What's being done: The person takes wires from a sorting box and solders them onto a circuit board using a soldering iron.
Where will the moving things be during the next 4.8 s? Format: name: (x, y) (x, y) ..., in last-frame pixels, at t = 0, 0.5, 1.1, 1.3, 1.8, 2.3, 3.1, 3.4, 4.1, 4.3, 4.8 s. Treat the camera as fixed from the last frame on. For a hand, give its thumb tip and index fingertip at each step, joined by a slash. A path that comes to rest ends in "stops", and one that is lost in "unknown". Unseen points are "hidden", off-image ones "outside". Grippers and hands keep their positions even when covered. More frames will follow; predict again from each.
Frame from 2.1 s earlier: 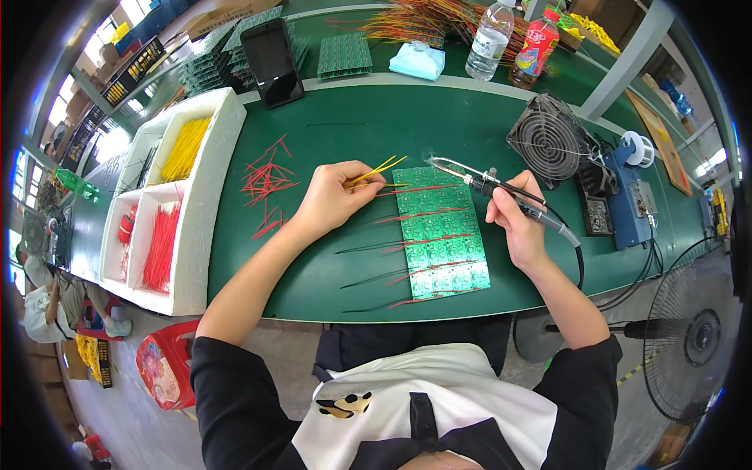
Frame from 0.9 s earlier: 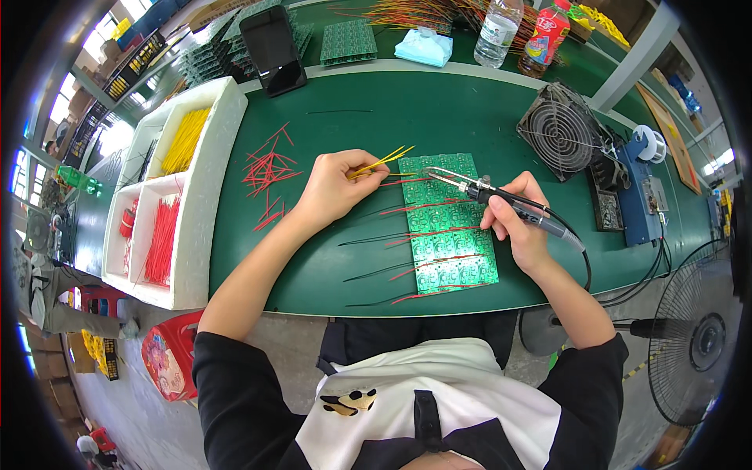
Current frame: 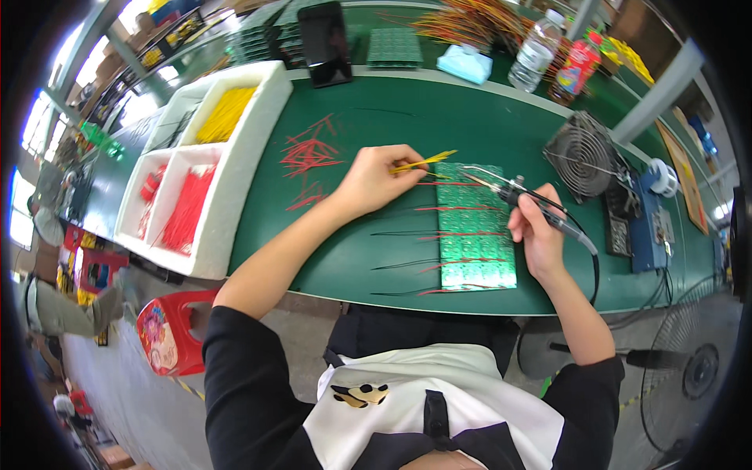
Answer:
soldering iron: (531, 203) (531, 210) (531, 210) (553, 206) (584, 257) (588, 270) (601, 269) (603, 266) (597, 265) (593, 261) (589, 273)
bunch of yellow wires: (421, 163) (422, 164) (423, 165) (424, 163) (406, 130) (401, 135) (421, 179) (421, 179) (424, 177) (411, 165) (433, 163)
left hand: (419, 172)/(419, 167) (418, 174)/(416, 170) (419, 173)/(417, 170) (422, 171)/(419, 168) (403, 140)/(406, 144) (396, 147)/(394, 152) (426, 193)/(423, 192) (424, 195)/(420, 195) (434, 197)/(427, 197) (426, 185)/(420, 184) (449, 183)/(439, 180)
right hand: (524, 198)/(530, 205) (524, 202)/(531, 212) (527, 202)/(533, 211) (551, 199)/(556, 208) (580, 250)/(591, 254) (586, 252)/(594, 260) (597, 249)/(603, 257) (600, 250)/(605, 257) (597, 256)/(597, 263) (594, 251)/(594, 257) (581, 251)/(586, 256)

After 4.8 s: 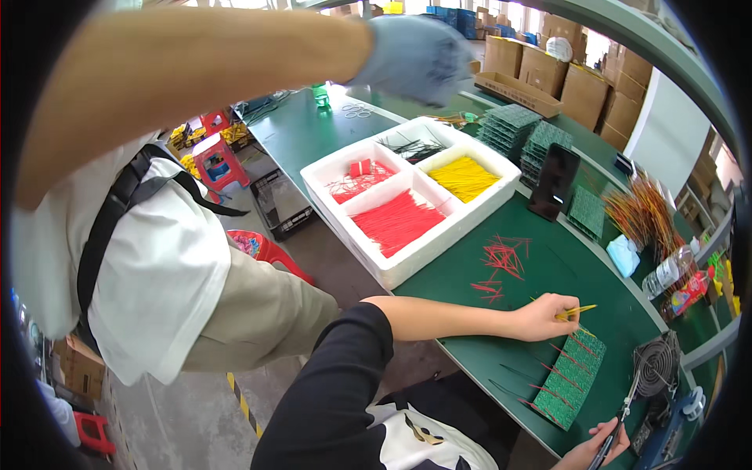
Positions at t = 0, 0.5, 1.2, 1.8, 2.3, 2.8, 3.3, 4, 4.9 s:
soldering iron: (612, 437) (611, 429) (610, 436) (610, 436) (610, 436) (610, 435) (612, 439) (614, 432) (587, 402)
bunch of yellow wires: (572, 311) (569, 338) (516, 373) (507, 372) (505, 369) (516, 371) (567, 349) (532, 332) (548, 325)
yellow wire: hidden hidden hidden hidden hidden hidden hidden (546, 351) (557, 337)
left hand: (574, 330)/(568, 325) (569, 352)/(569, 349) (525, 384)/(524, 384) (517, 379)/(513, 382) (516, 378)/(512, 380) (528, 380)/(526, 380) (566, 360)/(561, 361) (533, 345)/(536, 343) (546, 331)/(549, 325)

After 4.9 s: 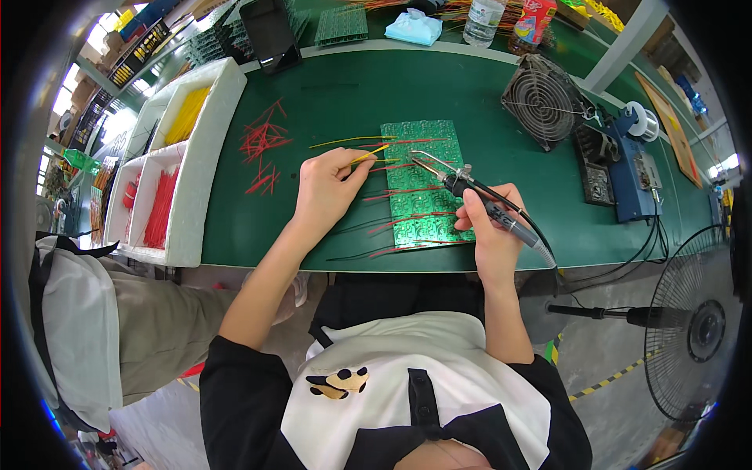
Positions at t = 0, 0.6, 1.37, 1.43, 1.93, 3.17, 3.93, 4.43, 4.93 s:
soldering iron: (482, 202) (478, 204) (480, 204) (480, 205) (477, 203) (558, 217) (557, 213) (497, 229) (485, 232)
bunch of yellow wires: (364, 156) (365, 159) (369, 160) (369, 160) (369, 158) (333, 155) (358, 177) (372, 182) (372, 181)
yellow wire: (385, 160) (386, 161) (388, 162) (387, 162) (387, 161) (365, 163) stops
left hand: (368, 164)/(367, 156) (368, 164)/(369, 154) (368, 166)/(369, 158) (368, 166)/(369, 158) (368, 166)/(368, 158) (336, 163)/(331, 161) (364, 187)/(361, 186) (363, 190)/(371, 181) (362, 190)/(370, 182)
right hand: (466, 193)/(477, 199) (464, 196)/(475, 201) (467, 198)/(477, 201) (466, 198)/(477, 202) (464, 197)/(474, 201) (554, 210)/(559, 214) (551, 209)/(557, 212) (490, 225)/(500, 222) (470, 228)/(482, 225)

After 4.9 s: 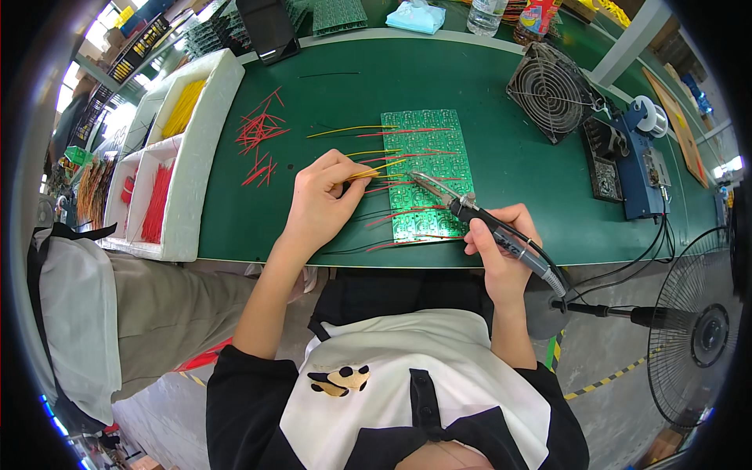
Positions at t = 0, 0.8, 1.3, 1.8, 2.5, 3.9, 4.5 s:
soldering iron: (489, 227) (486, 229) (488, 227) (489, 227) (490, 227) (586, 225) (582, 220)
green circuit board: (429, 176) (429, 176) (429, 176) (429, 176) (429, 176) (429, 176) (434, 159)
bunch of yellow wires: (371, 172) (374, 174) (374, 175) (374, 175) (374, 175) (372, 166) (412, 224)
yellow wire: (387, 176) (388, 178) (389, 177) (390, 178) (390, 178) (379, 178) (357, 158)
left hand: (360, 182)/(369, 173) (360, 182)/(370, 173) (359, 183)/(371, 172) (359, 183)/(371, 172) (360, 182)/(371, 173) (357, 170)/(365, 164) (415, 225)/(409, 217)

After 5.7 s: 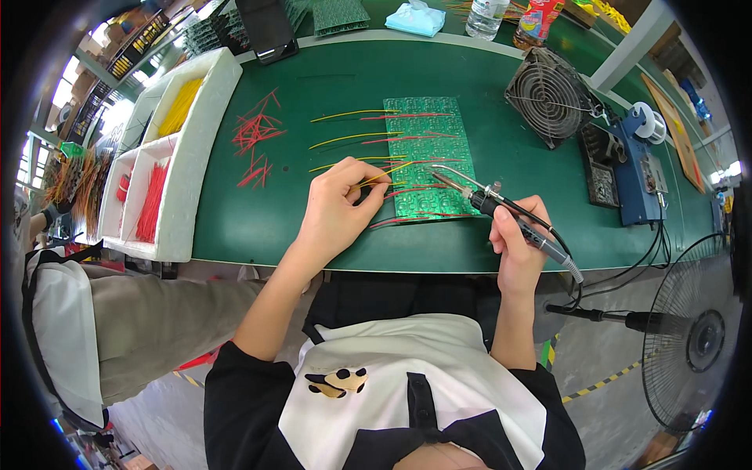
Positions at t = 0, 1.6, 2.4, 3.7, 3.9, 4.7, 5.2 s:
soldering iron: (509, 217) (521, 215) (581, 219) (510, 228) (509, 229) (534, 221) (592, 216)
bunch of yellow wires: (381, 176) (382, 183) (372, 213) (391, 216) (390, 216) (389, 217) (349, 230)
yellow wire: (395, 183) (403, 187) (376, 185) stops
left hand: (379, 188)/(382, 181) (380, 190)/(385, 180) (359, 216)/(363, 209) (375, 220)/(381, 214) (375, 220)/(381, 214) (378, 217)/(385, 211) (338, 203)/(338, 188)
right hand: (499, 207)/(510, 216) (527, 211)/(531, 217) (576, 213)/(581, 217) (512, 222)/(518, 229) (511, 223)/(518, 230) (540, 213)/(540, 222) (588, 209)/(586, 216)

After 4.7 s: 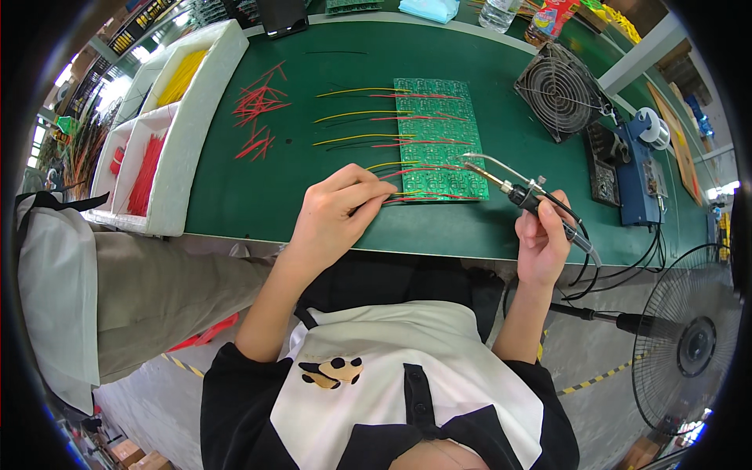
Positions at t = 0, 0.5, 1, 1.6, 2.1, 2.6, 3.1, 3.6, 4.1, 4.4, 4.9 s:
soldering iron: (539, 209) (594, 210) (577, 206) (575, 202) stops
bunch of yellow wires: (395, 195) (355, 205) stops
left hand: (382, 196)/(389, 189) (341, 178)/(344, 162) (158, 126)/(156, 123) (164, 122)/(163, 120) (172, 113)/(167, 107) (170, 108)/(166, 105) (172, 108)/(168, 102) (170, 107)/(166, 104) stops
right hand: (546, 202)/(545, 211) (590, 203)/(588, 211) (572, 193)/(571, 202) stops

